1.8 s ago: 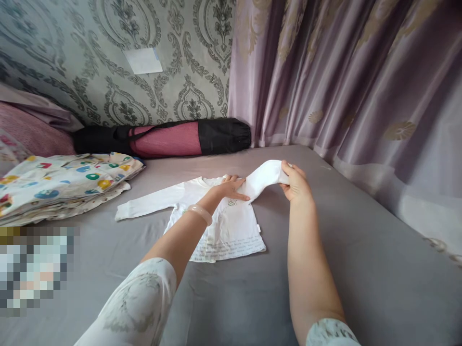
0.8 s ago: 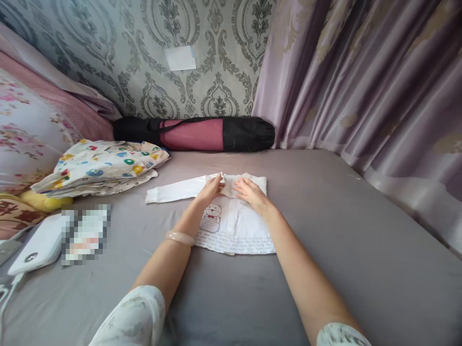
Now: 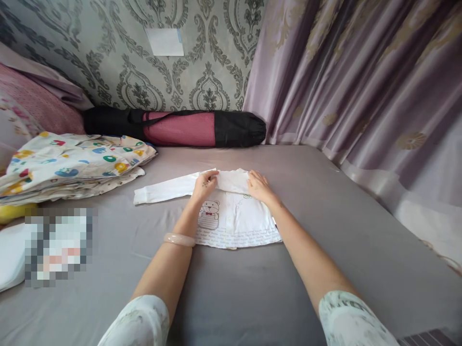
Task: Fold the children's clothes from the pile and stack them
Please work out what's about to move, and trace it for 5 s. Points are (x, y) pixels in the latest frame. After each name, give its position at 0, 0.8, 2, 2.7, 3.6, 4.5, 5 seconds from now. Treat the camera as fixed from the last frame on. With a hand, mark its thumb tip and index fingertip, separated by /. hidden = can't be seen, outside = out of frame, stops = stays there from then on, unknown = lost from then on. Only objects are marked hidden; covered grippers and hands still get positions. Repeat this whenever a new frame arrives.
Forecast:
white long-sleeved baby shirt: (232, 208) (231, 209) (227, 209) (223, 208) (224, 208) (221, 207) (226, 208)
left hand: (214, 179)/(219, 174) (210, 184)/(215, 179) (201, 178)/(198, 170) (160, 182)/(156, 181) unknown
right hand: (249, 181)/(247, 174) (240, 183)/(249, 175) (229, 179)/(237, 172) (211, 183)/(214, 174) (198, 182)/(199, 174) (191, 174)/(197, 171) (238, 164)/(222, 172)

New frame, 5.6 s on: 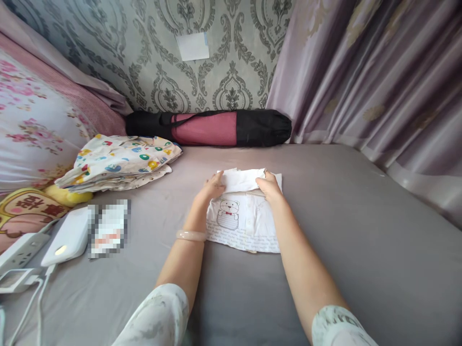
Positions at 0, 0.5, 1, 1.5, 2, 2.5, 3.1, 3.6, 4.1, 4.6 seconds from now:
white long-sleeved baby shirt: (245, 209) (247, 209) (249, 210) (250, 210) (249, 209) (248, 209) (248, 206) (249, 209) (249, 211) (250, 196)
left hand: (223, 188)/(223, 172) (226, 180)/(228, 169) (238, 183)/(235, 175) (242, 184)/(238, 175) (236, 181)/(229, 174) (233, 180)/(226, 174) (222, 198)/(214, 192) (215, 221)/(213, 204) (200, 237)/(213, 221) (219, 194)/(220, 195)
right hand: (257, 181)/(254, 172) (260, 182)/(261, 167) (241, 186)/(240, 177) (247, 183)/(251, 175) (254, 182)/(260, 175) (264, 181)/(273, 176) (283, 198)/(287, 189) (292, 231)/(286, 219) (298, 241)/(289, 232) (287, 199)/(284, 196)

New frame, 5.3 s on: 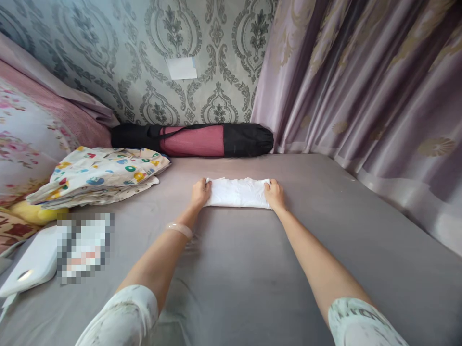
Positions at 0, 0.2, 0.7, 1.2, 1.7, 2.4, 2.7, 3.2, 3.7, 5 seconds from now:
left hand: (209, 182)/(209, 185) (209, 181)/(207, 184) (207, 202)/(199, 206) (204, 206)/(197, 207) (214, 189)/(216, 185) unknown
right hand: (267, 184)/(268, 183) (269, 183)/(270, 183) (270, 196)/(274, 206) (269, 205)/(277, 209) (263, 185)/(260, 184) (236, 192)/(234, 183) (239, 190)/(236, 180) (239, 190)/(237, 181) (242, 189)/(242, 180) (257, 187)/(262, 181)

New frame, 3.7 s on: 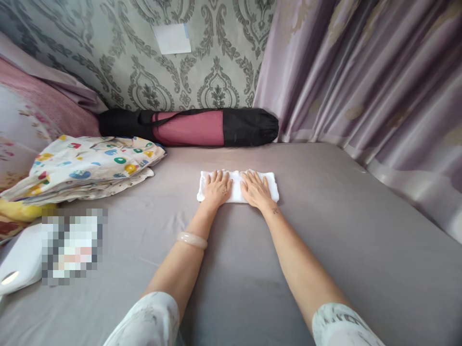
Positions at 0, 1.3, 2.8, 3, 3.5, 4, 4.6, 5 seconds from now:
left hand: (231, 180)/(228, 172) (214, 180)/(207, 173) (224, 175)/(224, 172) (211, 165)/(215, 167) (195, 162)/(204, 164) (185, 164)/(195, 164) (201, 163)/(209, 164) (232, 183)/(232, 177)
right hand: (243, 182)/(243, 173) (259, 180)/(264, 174) (235, 185)/(236, 175) (230, 182)/(233, 173) (219, 182)/(224, 172) (210, 182)/(215, 172) (214, 179)/(216, 168) (236, 185)/(234, 174)

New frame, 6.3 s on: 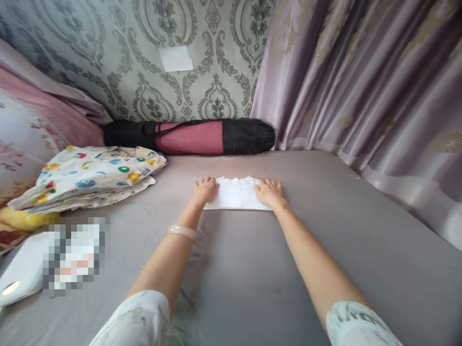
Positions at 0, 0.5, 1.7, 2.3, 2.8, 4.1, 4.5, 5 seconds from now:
white long-sleeved baby shirt: (238, 194) (237, 194) (238, 213) stops
left hand: (218, 185)/(217, 183) (215, 185)/(213, 180) (198, 223)/(211, 220) (226, 204)/(228, 195) (236, 210)/(231, 197) (221, 204)/(217, 193) (227, 208)/(223, 198) (211, 204)/(210, 195)
right hand: (257, 185)/(260, 182) (260, 185)/(259, 181) (282, 220)/(269, 216) (254, 204)/(249, 191) (240, 209)/(239, 196) (258, 203)/(260, 191) (253, 205)/(253, 195) (232, 206)/(235, 193)

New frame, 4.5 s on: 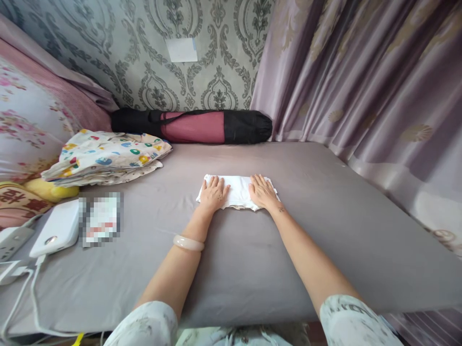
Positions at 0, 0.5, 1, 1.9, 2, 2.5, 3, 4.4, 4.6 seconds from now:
left hand: (229, 187)/(225, 180) (215, 184)/(213, 177) (202, 181)/(201, 175) (190, 178)/(192, 171) (190, 179)/(192, 171) (197, 176)/(200, 168) (233, 187)/(234, 180) (217, 184)/(210, 176) (214, 183)/(208, 176)
right hand: (251, 185)/(252, 178) (233, 185)/(235, 176) (221, 185)/(226, 176) (206, 183)/(210, 174) (203, 184)/(208, 175) (212, 179)/(214, 170) (236, 188)/(235, 178) (252, 183)/(257, 177) (257, 180)/(259, 175)

